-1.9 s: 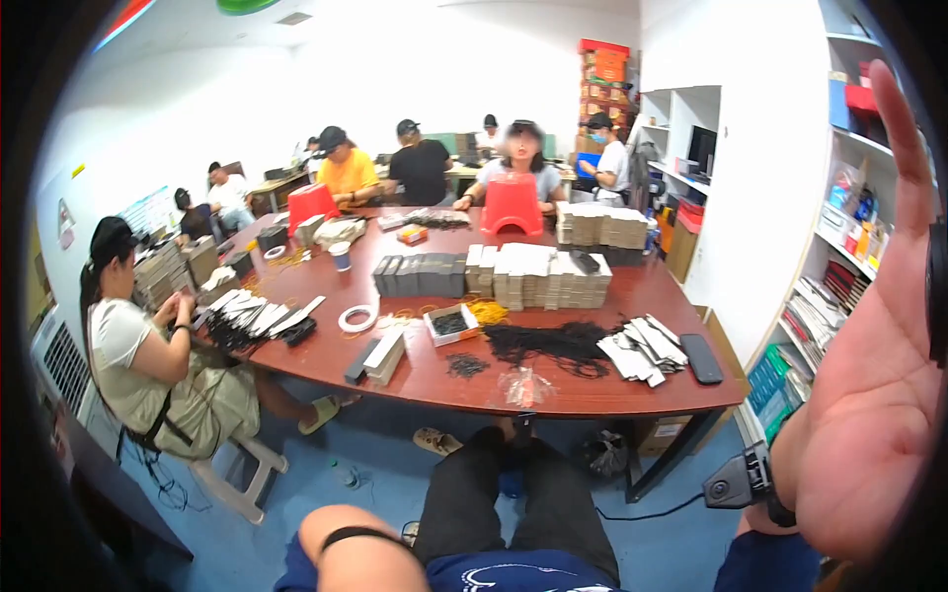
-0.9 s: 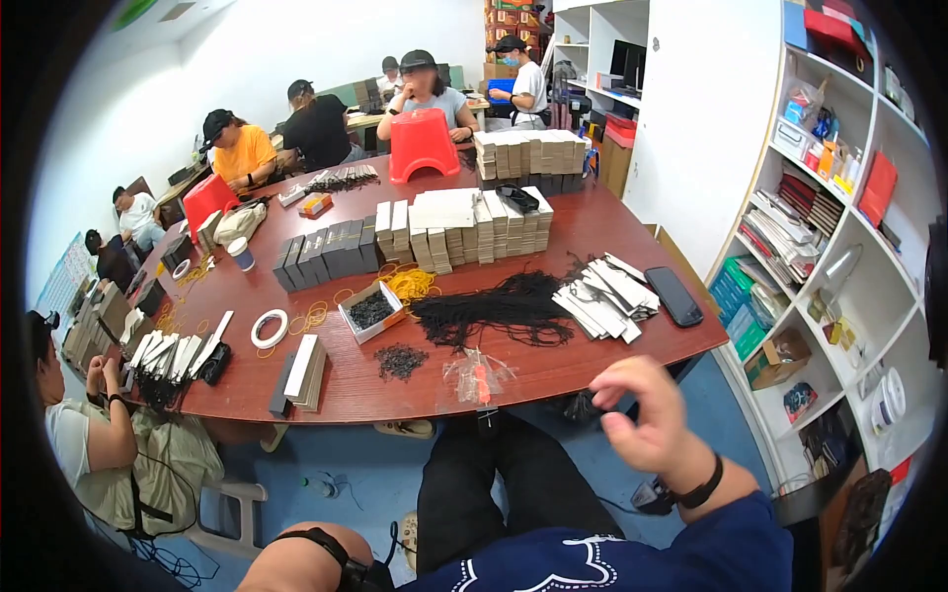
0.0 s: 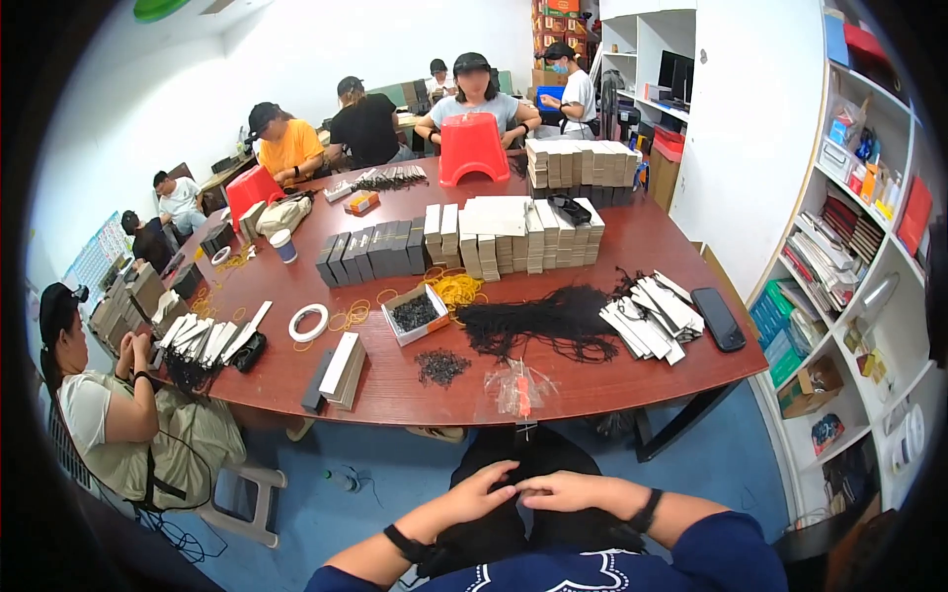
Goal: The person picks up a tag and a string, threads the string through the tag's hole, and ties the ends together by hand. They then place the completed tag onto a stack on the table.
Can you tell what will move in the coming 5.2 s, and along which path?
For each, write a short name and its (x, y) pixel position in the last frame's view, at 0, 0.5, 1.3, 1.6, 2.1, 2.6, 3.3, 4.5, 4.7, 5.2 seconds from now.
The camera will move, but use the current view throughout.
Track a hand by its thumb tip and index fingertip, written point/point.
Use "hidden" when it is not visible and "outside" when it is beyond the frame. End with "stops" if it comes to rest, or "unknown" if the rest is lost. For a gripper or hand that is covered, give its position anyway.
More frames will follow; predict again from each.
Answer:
white paper tag: (339, 363) (339, 363) (339, 363) (339, 363) (339, 363) (344, 333) (517, 458) (339, 361) stops
left hand: (508, 492)/(512, 459) (510, 364)/(524, 326) (399, 401)/(434, 372) (412, 407)/(432, 398) (346, 364)/(335, 354) (346, 359)/(332, 348) (508, 469)/(507, 454) (315, 397)/(301, 369) (316, 391)/(309, 374) (302, 385)/(302, 377)
right hand: (532, 501)/(522, 488) (574, 386)/(564, 327) (617, 360)/(557, 345) (586, 401)/(557, 424) (550, 497)/(550, 485) (550, 495)/(550, 488) (523, 453)/(523, 452) (527, 491)/(516, 487) stops

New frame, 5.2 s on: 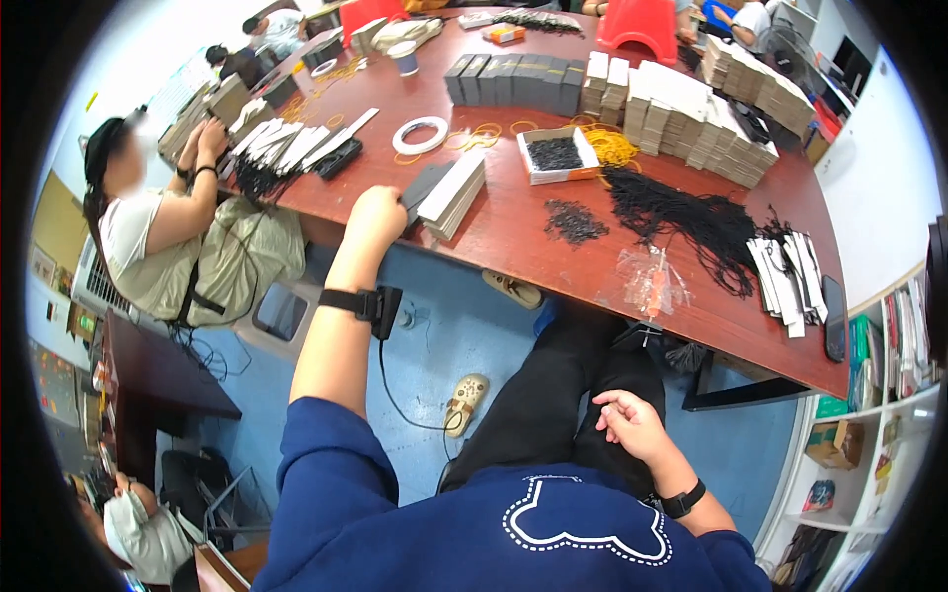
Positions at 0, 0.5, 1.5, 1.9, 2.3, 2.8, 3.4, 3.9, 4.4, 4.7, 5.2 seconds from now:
stack of dark gray tags: (424, 188) (425, 185) (423, 184) (424, 178) (427, 181) (425, 180) (356, 162) (357, 158) (349, 162) (485, 241) (503, 212)
left hand: (396, 204)/(398, 194) (414, 223)/(401, 183) (396, 191)/(396, 184) (412, 191)/(397, 189) (422, 200)/(409, 186) (421, 200)/(409, 186) (377, 160)/(357, 150) (383, 155)/(358, 154) (373, 163)/(349, 161) (504, 253)/(486, 227) (534, 219)/(515, 208)
right hand: (606, 410)/(596, 402) (607, 414)/(598, 410) (609, 416)/(600, 412) (607, 415)/(598, 411) (605, 414)/(596, 411) (601, 416)/(592, 412) (593, 413)/(584, 411) (590, 413)/(582, 409) (585, 418)/(578, 413) (606, 390)/(597, 382) (615, 423)/(607, 415)

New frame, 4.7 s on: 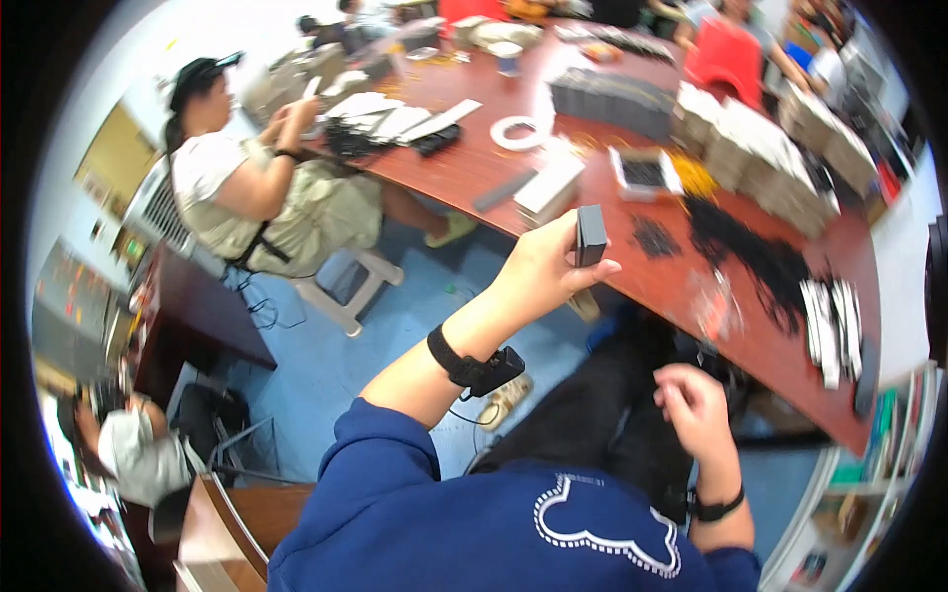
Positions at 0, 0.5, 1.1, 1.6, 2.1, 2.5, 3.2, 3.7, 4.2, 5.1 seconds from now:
white paper tag: (548, 181) (548, 181) (548, 181) (548, 181) (548, 181) (568, 173) (690, 374) (692, 363) stops
stack of dark gray tags: (590, 237) (597, 217) (671, 387) (703, 358) (707, 349) stops
black string: hidden hidden hidden hidden hidden hidden hidden hidden (726, 272) (769, 362)
left hand: (602, 251)/(591, 226) (624, 229)/(607, 216) (654, 409)/(663, 375) (690, 367)/(694, 350) (691, 350)/(689, 338) (564, 191)/(549, 173) (687, 377)/(688, 373) (692, 368)/(678, 369) (666, 356)/(655, 365) (768, 333)/(774, 347)
right hand: (664, 393)/(657, 385) (664, 427)/(658, 419) (664, 403)/(677, 388) (693, 382)/(702, 368) (696, 368)/(708, 372) (678, 403)/(683, 404) (700, 379)/(703, 374) (741, 345)/(743, 348) (730, 275)/(733, 273) (762, 396)/(764, 396)

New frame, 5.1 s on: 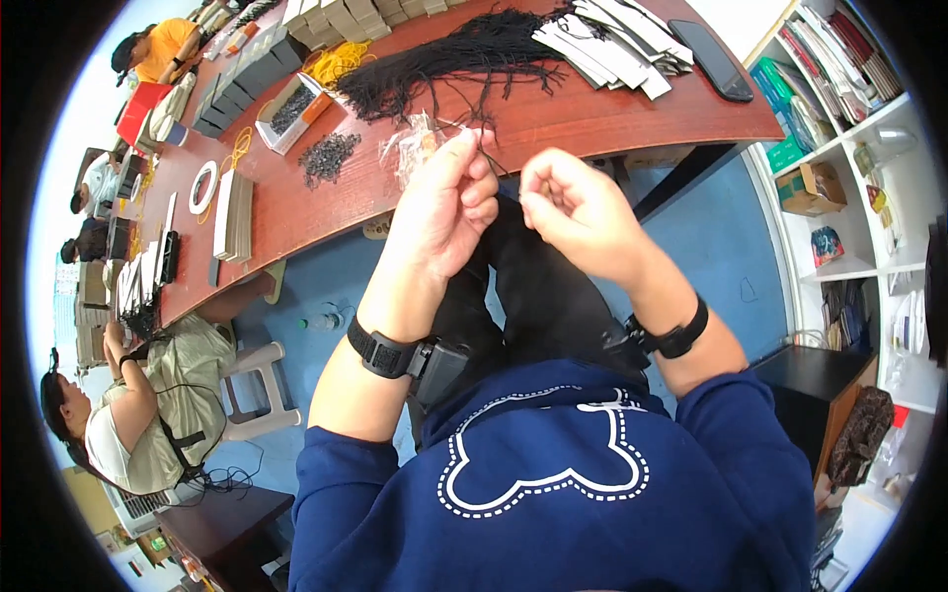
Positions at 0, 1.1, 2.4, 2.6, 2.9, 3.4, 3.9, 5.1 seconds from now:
black string: (492, 157) (422, 275) (420, 297) (429, 312) (429, 301) (429, 284) (421, 283) (439, 262)
left hand: (457, 130)/(488, 135) (360, 274)/(364, 256) (421, 309)/(405, 275) (421, 315)/(415, 311) (422, 306)/(414, 307) (418, 292)/(415, 256) (413, 276)/(414, 274) (296, 178)/(295, 171)
right hand: (523, 201)/(528, 198) (518, 235)/(518, 236) (431, 288)/(431, 291) (434, 302)/(433, 301) (430, 296)/(425, 301) (435, 280)/(435, 285) (426, 285)/(430, 282) (444, 264)/(446, 260)

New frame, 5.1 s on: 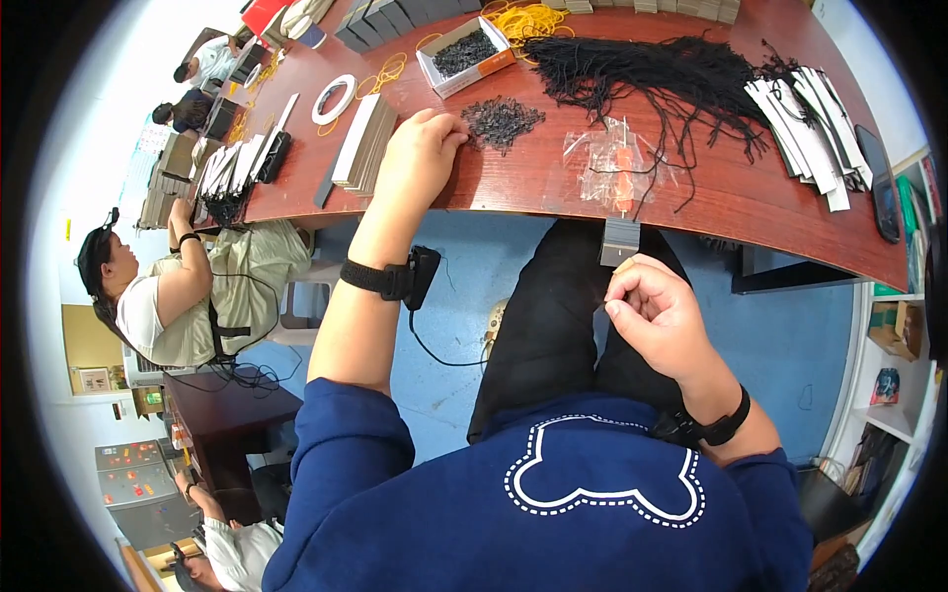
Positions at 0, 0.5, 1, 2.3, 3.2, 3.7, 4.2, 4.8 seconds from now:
black string: (604, 303) (618, 274) (624, 274) (621, 278) (588, 286) (588, 359) (588, 354) (594, 334)
small black safety pin: (470, 135) (502, 146) (615, 269) (621, 278) hidden hidden hidden hidden
left hand: (459, 134)/(459, 126) (495, 156)/(495, 144) (601, 274)/(571, 282) (605, 287)/(596, 280) (588, 280)/(596, 283) (595, 365)/(590, 365) (589, 360)/(586, 362) (592, 339)/(589, 335)
right hand: (609, 307)/(614, 306) (621, 278)/(625, 278) (627, 283)/(635, 287) (634, 277)/(629, 272) (598, 311)/(598, 322) (611, 354)/(613, 346) (597, 359)/(594, 353) (611, 345)/(613, 340)

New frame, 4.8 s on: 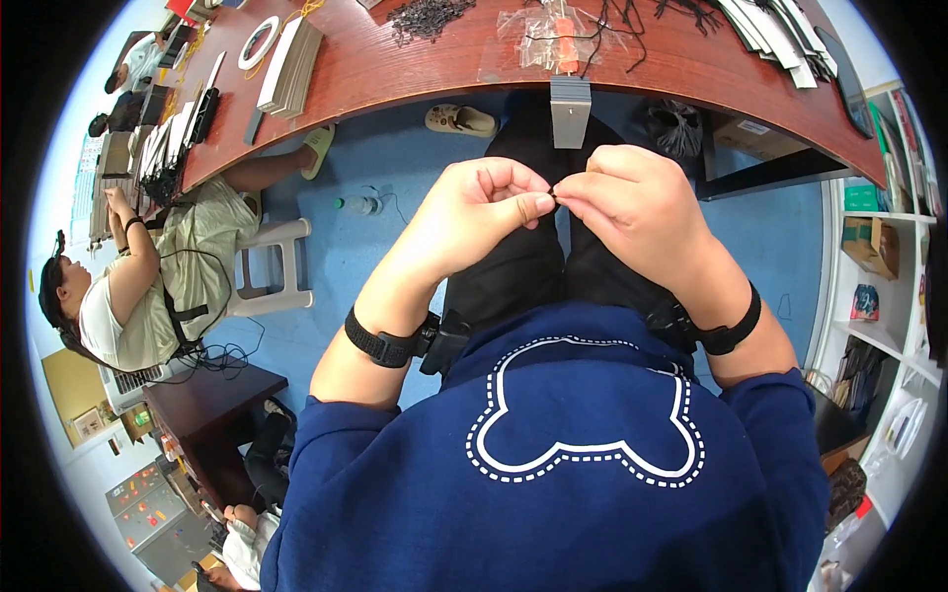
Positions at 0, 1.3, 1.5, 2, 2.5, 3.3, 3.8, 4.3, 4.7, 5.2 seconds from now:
black string: (552, 194) (555, 183) (556, 180) (560, 192) (563, 210) (560, 223) (571, 180) (572, 137) (582, 128) (568, 155)
left hand: (551, 202)/(547, 200) (543, 184)/(541, 169) (542, 174)/(541, 166) (551, 179)/(552, 173) (557, 186)/(557, 173) (545, 204)/(544, 200) (528, 177)/(533, 174) (558, 182)/(564, 188) (544, 160)/(541, 118) (558, 157)/(558, 119)
right hand: (575, 203)/(576, 194) (567, 192)/(571, 183) (571, 183)/(574, 179) (567, 187)/(565, 175) (564, 193)/(557, 196) (566, 207)/(556, 202) (616, 170)/(599, 194) (580, 131)/(566, 130) (591, 141)/(589, 114) (588, 150)/(587, 118)

